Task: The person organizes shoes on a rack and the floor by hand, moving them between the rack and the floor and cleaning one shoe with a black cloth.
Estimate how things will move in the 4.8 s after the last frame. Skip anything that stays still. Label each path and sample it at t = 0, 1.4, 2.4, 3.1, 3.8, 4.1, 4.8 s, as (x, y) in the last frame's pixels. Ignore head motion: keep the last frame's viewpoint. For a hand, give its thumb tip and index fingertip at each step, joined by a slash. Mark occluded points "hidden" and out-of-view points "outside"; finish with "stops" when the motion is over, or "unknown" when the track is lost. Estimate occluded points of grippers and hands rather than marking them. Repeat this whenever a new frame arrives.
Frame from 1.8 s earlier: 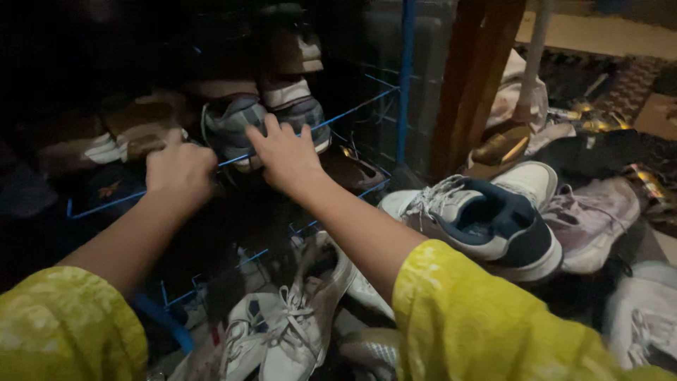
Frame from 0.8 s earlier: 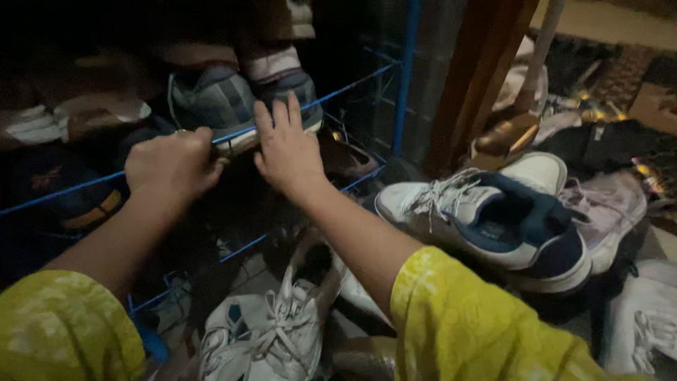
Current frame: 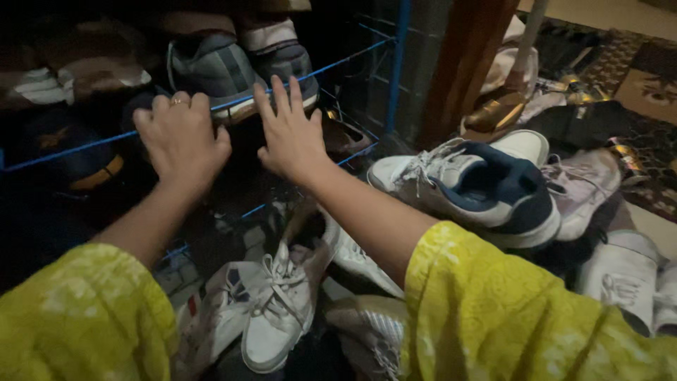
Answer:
black cloth: hidden outside (319, 267) (326, 291) (339, 47) (183, 89) (199, 107)
plain white lace-up sneaker: (286, 291) (286, 291) (286, 291) (267, 316) (267, 180) (329, 126) (318, 135)
left hand: (226, 136)/(204, 113) outside (292, 240)/(286, 193) (318, 247)/(323, 244) (262, 141)/(277, 151) (283, 144)/(297, 146) (273, 152)/(283, 150)
right hand: (264, 155)/(262, 86) outside (322, 271)/(321, 253) (332, 284)/(329, 264) (364, 73)/(369, 17) (268, 82)/(185, 39) (254, 115)/(190, 92)

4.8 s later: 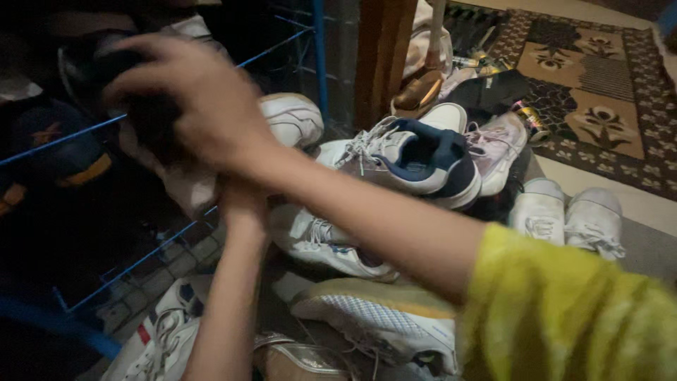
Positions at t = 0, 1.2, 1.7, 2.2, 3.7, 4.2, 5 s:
black cloth: (143, 106) (291, 61) (260, 49) (244, 127) (244, 179) (249, 208) (238, 216)
plain white lace-up sneaker: (270, 127) (307, 172) (286, 172) (274, 217) (261, 239) (281, 276) (285, 290)
left hand: (226, 148)/(236, 146) (201, 211)/(260, 177) (222, 226)/(251, 201) (235, 243)/(241, 226) (215, 245)/(251, 223) (241, 232)/(252, 209) (290, 314)/(279, 274)
right hand: (202, 110)/(131, 92) (319, 70)/(305, 38) (290, 45)/(294, 33) (288, 100)/(280, 67) (262, 182)/(244, 149) (265, 202)/(259, 184) (265, 217)/(248, 184)

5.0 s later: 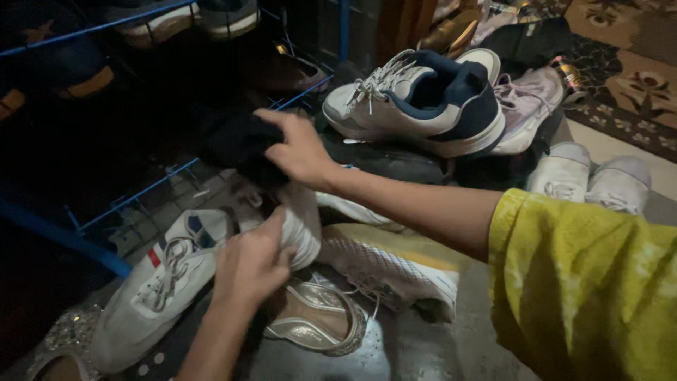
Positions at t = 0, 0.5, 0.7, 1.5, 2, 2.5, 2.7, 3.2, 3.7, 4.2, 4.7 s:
black cloth: (243, 146) (266, 17) (276, 31) (257, 111) (264, 78) (389, 16) (409, 23) (421, 27) (393, 34) (280, 19) (150, 110)
plain white lace-up sneaker: (288, 217) (265, 134) (256, 120) (239, 117) (232, 116) (239, 114) stops
white and navy sneaker: (418, 104) (418, 104) (418, 104) (418, 104) (418, 104) (441, 104) (432, 108) (434, 107) (433, 108) (240, 116) (126, 165)
left hand: (291, 250)/(282, 211) (283, 149)/(292, 124) (274, 123)/(277, 95) (243, 111)/(243, 115) (285, 111)/(280, 117) (367, 104)/(361, 105) (388, 82)/(378, 82) (404, 87)/(356, 74) (403, 103)/(374, 106) (188, 106)/(193, 108) (46, 166)/(57, 162)
right hand: (272, 151)/(256, 114) (294, 28)/outside (298, 39)/(304, 12) (274, 114)/(268, 94) (288, 84)/(289, 54) (416, 19)/outside (433, 29)/(446, 2) (440, 36)/(452, 23) (426, 27)/(424, 35) (306, 19)/(296, 33) (165, 121)/(162, 95)

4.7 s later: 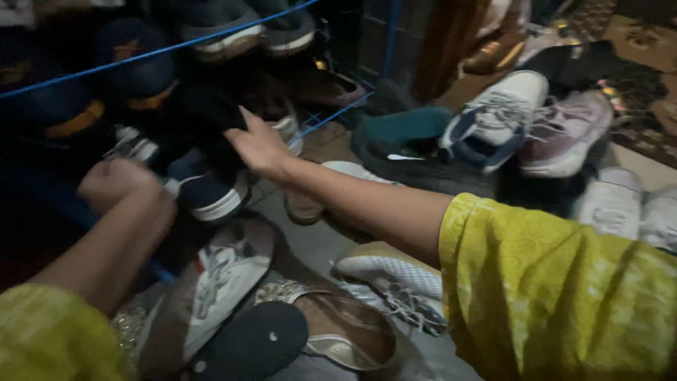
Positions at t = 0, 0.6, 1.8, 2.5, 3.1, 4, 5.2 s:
black cloth: (212, 122) (188, 130) (307, 42) (488, 108) (504, 119) (441, 61) (262, 91)
white and navy sneaker: (185, 175) (129, 149) (131, 168) stops
white and navy sneaker: (495, 119) (495, 119) (495, 119) (495, 119) (516, 98) (425, 18) (232, 150)
left hand: (111, 173)/(120, 169) (143, 132)/(124, 147) (288, 82)/(271, 57) (479, 164)/(463, 147) (468, 137)/(445, 116) (429, 54)/(448, 67) (186, 126)/(169, 137)
right hand: (226, 133)/(222, 107) (183, 172)/(206, 138) (306, 75)/(330, 53) (496, 152)/(506, 123) (514, 148)/(541, 119) (509, 60)/(517, 16) (289, 127)/(291, 95)

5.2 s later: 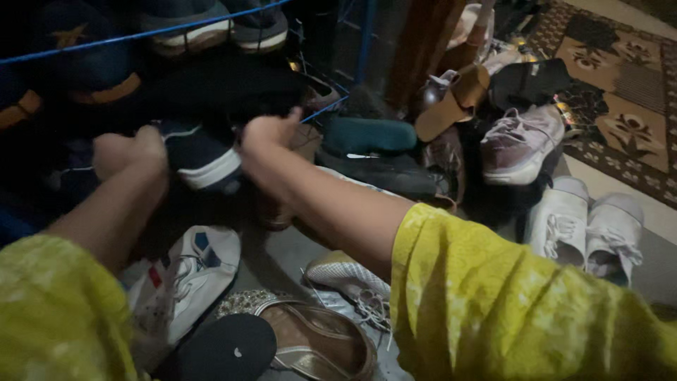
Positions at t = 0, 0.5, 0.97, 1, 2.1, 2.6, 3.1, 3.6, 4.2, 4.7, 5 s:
black cloth: (233, 93) (218, 176) (176, 209) (173, 210) (162, 224) (163, 220) (163, 230) (171, 222) (168, 210) (194, 205) (205, 195)
white and navy sneaker: (69, 175) (69, 175) (69, 175) (69, 175) (114, 180) (90, 163) (111, 167) (107, 172) (105, 181) (103, 187) (103, 191)
white and navy sneaker: (201, 153) (191, 120) (177, 126) (177, 127) (158, 139) (158, 139) (158, 139) (158, 139) (149, 137) (174, 140) (171, 143)
left hand: (149, 127)/(130, 139) (199, 111)/(162, 109) (191, 147)/(160, 114) (191, 148)/(160, 117) (134, 200)/(97, 154) (118, 187)/(87, 151) (147, 201)/(124, 165) (151, 196)/(125, 183) (180, 165)/(161, 148) (207, 165)/(185, 157) (201, 161)/(175, 150)
right hand: (261, 131)/(263, 99) (254, 173)/(252, 150) (195, 203)/(188, 138) (196, 204)/(190, 140) (196, 215)/(160, 180) (191, 211)/(156, 182) (197, 220)/(162, 195) (202, 205)/(180, 180) (197, 195)/(180, 164) (222, 190)/(211, 156) (235, 189)/(218, 161)

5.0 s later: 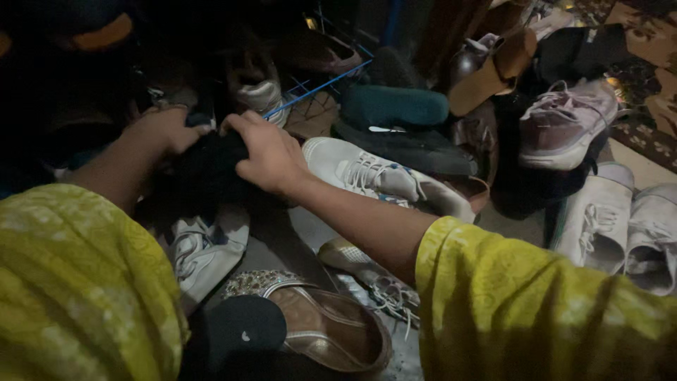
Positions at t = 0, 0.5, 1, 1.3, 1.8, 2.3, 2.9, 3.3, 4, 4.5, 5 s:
black cloth: (209, 167) (270, 151) (284, 151) (279, 154) (285, 150) (383, 52) (403, 115) (356, 151) (305, 201) (302, 237) (318, 237)
plain white lace-up sneaker: (254, 83) (261, 59) (256, 59) (245, 75) (234, 64) (243, 89) stops
white sneaker with red and blue stripe: (203, 254) (203, 254) (203, 254) (203, 254) (203, 254) (203, 254) (203, 254) (203, 254) (164, 298) (198, 274) (198, 280)
left hand: (207, 127)/(180, 113) (271, 87)/(270, 65) (277, 98)/(275, 79) (273, 107)/(274, 92) (271, 111)/(270, 88) (341, 46)/(351, 70) (381, 66)/(370, 104) (245, 229)/(247, 219) (201, 270)/(224, 242) (222, 256)/(223, 248) (213, 280)/(203, 262)
right hand: (244, 162)/(226, 129) (283, 125)/(277, 85) (302, 136)/(293, 99) (298, 141)/(286, 104) (318, 130)/(302, 97) (425, 57)/(423, 31) (398, 98)/(390, 80) (363, 150)/(353, 125) (315, 207)/(300, 172) (315, 244)/(293, 207) (331, 242)/(308, 207)

